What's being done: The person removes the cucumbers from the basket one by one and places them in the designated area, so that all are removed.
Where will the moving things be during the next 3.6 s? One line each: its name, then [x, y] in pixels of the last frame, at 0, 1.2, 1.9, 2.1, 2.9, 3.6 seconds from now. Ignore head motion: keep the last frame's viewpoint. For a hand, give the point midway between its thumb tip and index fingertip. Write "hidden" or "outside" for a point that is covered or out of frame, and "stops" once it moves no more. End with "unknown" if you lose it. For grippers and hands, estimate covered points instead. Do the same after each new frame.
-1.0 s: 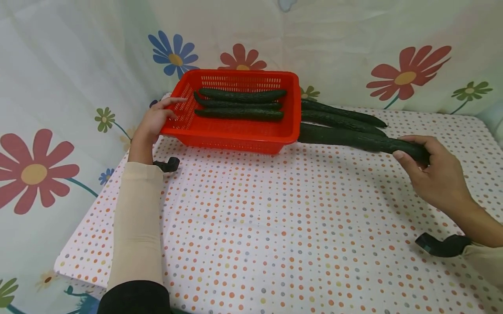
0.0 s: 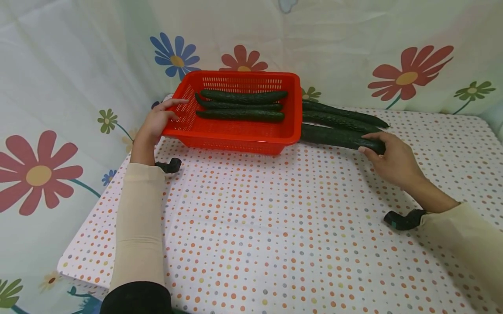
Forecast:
right hand: [373, 142] [373, 150] [367, 147] [358, 142] [304, 118] [293, 110]

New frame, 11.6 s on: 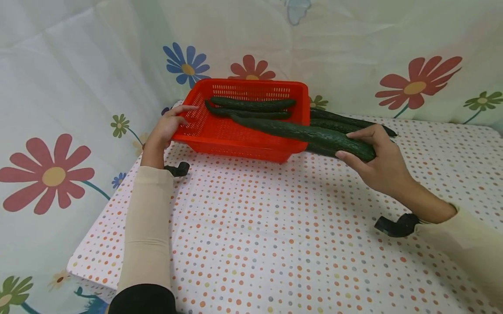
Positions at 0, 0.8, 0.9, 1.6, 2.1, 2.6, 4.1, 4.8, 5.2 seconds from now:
tapered dark green cucumber: hidden [340, 184] [347, 185] [367, 175] [355, 163] [353, 160] stops

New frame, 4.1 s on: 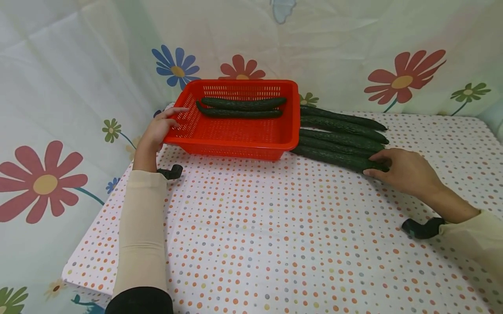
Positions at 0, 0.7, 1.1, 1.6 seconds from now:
right hand: [380, 168] [365, 150] [323, 126] [291, 112]

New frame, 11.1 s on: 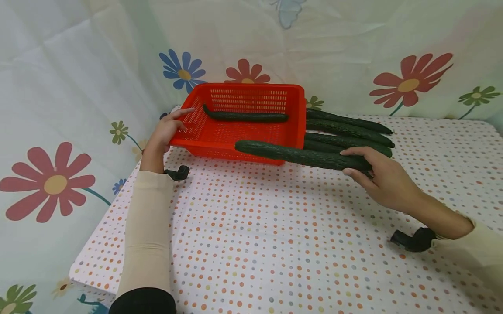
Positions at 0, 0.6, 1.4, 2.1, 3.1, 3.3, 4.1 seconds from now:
thick dark green cucumber: [303, 157] [339, 186] [347, 174] [344, 174] stops
right hand: [354, 163] [389, 190] [392, 179] [388, 185] [337, 153] [318, 138] [287, 117]

